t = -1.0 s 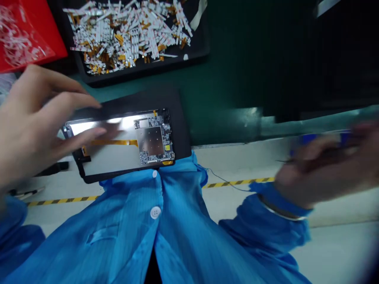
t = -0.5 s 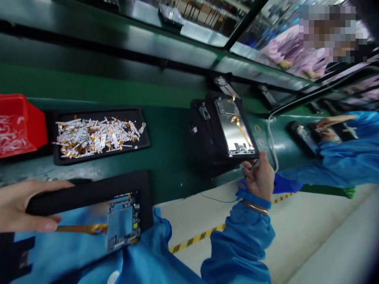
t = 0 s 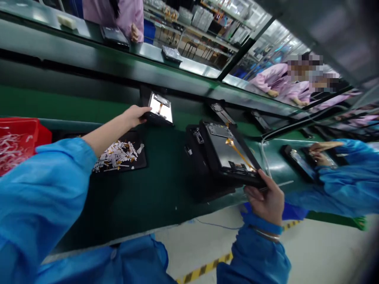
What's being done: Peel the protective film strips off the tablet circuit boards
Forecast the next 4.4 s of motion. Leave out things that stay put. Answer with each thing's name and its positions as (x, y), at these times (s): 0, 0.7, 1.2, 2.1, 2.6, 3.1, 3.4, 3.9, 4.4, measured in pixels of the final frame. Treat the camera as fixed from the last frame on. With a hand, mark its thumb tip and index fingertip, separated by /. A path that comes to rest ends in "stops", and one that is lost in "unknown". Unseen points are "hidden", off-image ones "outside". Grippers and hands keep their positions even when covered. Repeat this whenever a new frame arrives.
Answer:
open tablet on black foam pad: (160, 108) (149, 113) stops
open tablet on black foam pad: (230, 151) (77, 212) (77, 233) stops
metal tweezers: (224, 188) (170, 179) (144, 170) (105, 155) (116, 156) (113, 178) (116, 180) (122, 186) (128, 191)
white flex strip with orange tab: hidden hidden hidden hidden hidden (95, 176) (96, 189) (110, 193) (107, 193)
left hand: (154, 107)/(153, 110) (93, 179)/(98, 173) (96, 201)/(98, 195) (88, 168)/(86, 172) (81, 171)/(76, 178) (90, 181)/(88, 187) (84, 192)/(84, 201) (55, 176)/(58, 178) (93, 202)/(104, 197)
right hand: (259, 170)/(260, 181) (150, 182)/(148, 182) (102, 164)/(100, 159) (88, 165)/(103, 159) (109, 159)/(109, 156) (94, 183)/(94, 168) (97, 189)/(94, 186) (111, 190)/(108, 194) (117, 197)/(110, 196)

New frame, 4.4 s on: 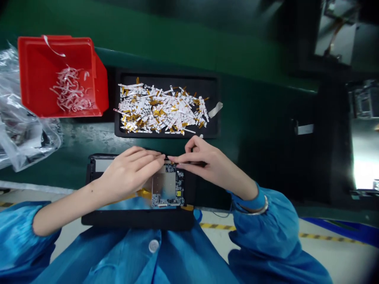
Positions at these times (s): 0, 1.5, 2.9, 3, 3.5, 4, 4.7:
metal tweezers: (192, 163) (205, 144) (181, 223) (181, 223) (178, 219) (176, 218) (177, 216)
white flex strip with orange tab: (166, 159) (172, 160) (174, 163) stops
left hand: (155, 168)/(165, 164) (159, 176)/(172, 168) (178, 198)/(175, 200) (178, 199)/(175, 200) (167, 206)/(177, 207) (162, 206)/(174, 207) (163, 205)/(173, 207)
right hand: (178, 166)/(169, 163) (184, 151)/(197, 146) (181, 213)/(176, 213) (182, 213)/(176, 213) (181, 214)/(176, 213) (178, 215)/(174, 212) (178, 214)/(174, 210)

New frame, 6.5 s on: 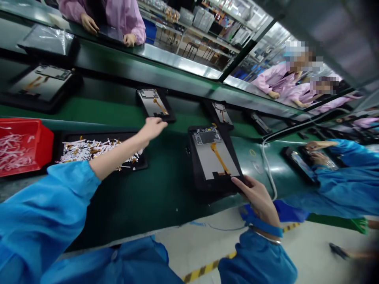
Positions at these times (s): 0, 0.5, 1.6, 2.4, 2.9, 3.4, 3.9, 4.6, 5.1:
open tablet on black foam pad: (214, 154) (175, 157) (80, 235) (80, 235) (80, 235) (80, 235) (81, 233) stops
metal tweezers: hidden hidden (118, 151) (115, 197) (119, 181) (120, 185) (123, 181) (120, 182) (128, 178)
white flex strip with orange tab: hidden hidden hidden (92, 193) (94, 194) (104, 189) (102, 191) (107, 190) (110, 191)
left hand: (168, 123)/(166, 124) (152, 131)/(159, 140) (84, 170)/(89, 169) (87, 195)/(76, 208) (88, 193)/(88, 204) (25, 168)/(34, 164) (87, 200)/(99, 195) (95, 204)/(105, 198) (99, 206)/(108, 201)
right hand: (229, 177)/(233, 179) (206, 207)/(200, 193) (102, 156)/(105, 155) (97, 199)/(94, 199) (97, 194)/(93, 192) (111, 186)/(106, 188) (114, 192)/(108, 194) (112, 187)/(112, 186) (121, 172)/(121, 181)

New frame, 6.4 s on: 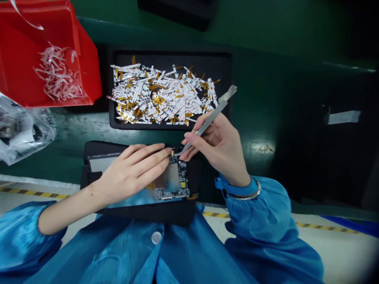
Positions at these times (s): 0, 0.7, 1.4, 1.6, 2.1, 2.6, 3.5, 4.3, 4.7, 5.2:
open tablet on black foam pad: (137, 180) (137, 179) (137, 179) (137, 179) (137, 178) (137, 177) (133, 168) (133, 172) stops
metal tweezers: (203, 127) (203, 127) (205, 127) (204, 128) (208, 128) (204, 133) (215, 208) (186, 227) (185, 222) (193, 212)
left hand: (158, 169)/(169, 161) (159, 170)/(170, 161) (158, 169)/(171, 160) (159, 169)/(171, 160) (160, 169)/(171, 160) (160, 169)/(173, 161) (182, 195)/(178, 193) (177, 193)/(176, 196) stops
right hand: (182, 134)/(198, 130) (182, 135)/(198, 130) (182, 138)/(196, 132) (183, 137)/(198, 131) (181, 138)/(198, 134) (178, 142)/(196, 134) (194, 202)/(196, 201) (187, 210)/(176, 207) (186, 208)/(179, 203) (184, 206)/(180, 205)

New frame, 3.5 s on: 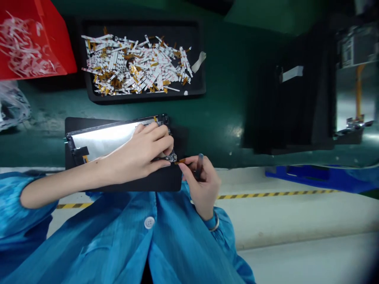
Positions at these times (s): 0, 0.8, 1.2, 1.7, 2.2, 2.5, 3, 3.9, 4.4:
metal tweezers: (200, 166) (175, 184) (173, 181) (180, 171) (180, 168) (184, 167) (180, 166) stops
left hand: (169, 159)/(164, 156) (162, 152)/(161, 156) stops
right hand: (181, 164)/(183, 164) (175, 173)/(163, 166) (173, 170)/(166, 165) (171, 168)/(168, 167) (171, 166)/(168, 164) (171, 165)/(172, 163) (172, 165)/(170, 164) stops

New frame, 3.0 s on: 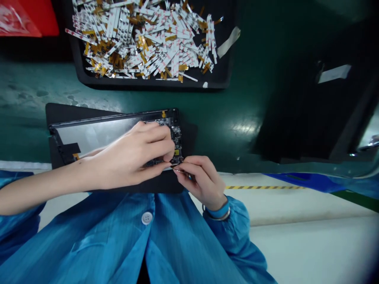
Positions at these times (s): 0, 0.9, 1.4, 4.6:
open tablet on black foam pad: (370, 130) (370, 130) (370, 130) (95, 158)
metal tweezers: (187, 173) (188, 173) (187, 175) (185, 28)
right hand: (177, 170)/(174, 169) (177, 171)/(175, 170) (176, 170)/(175, 171) (154, 34)/(148, 33)

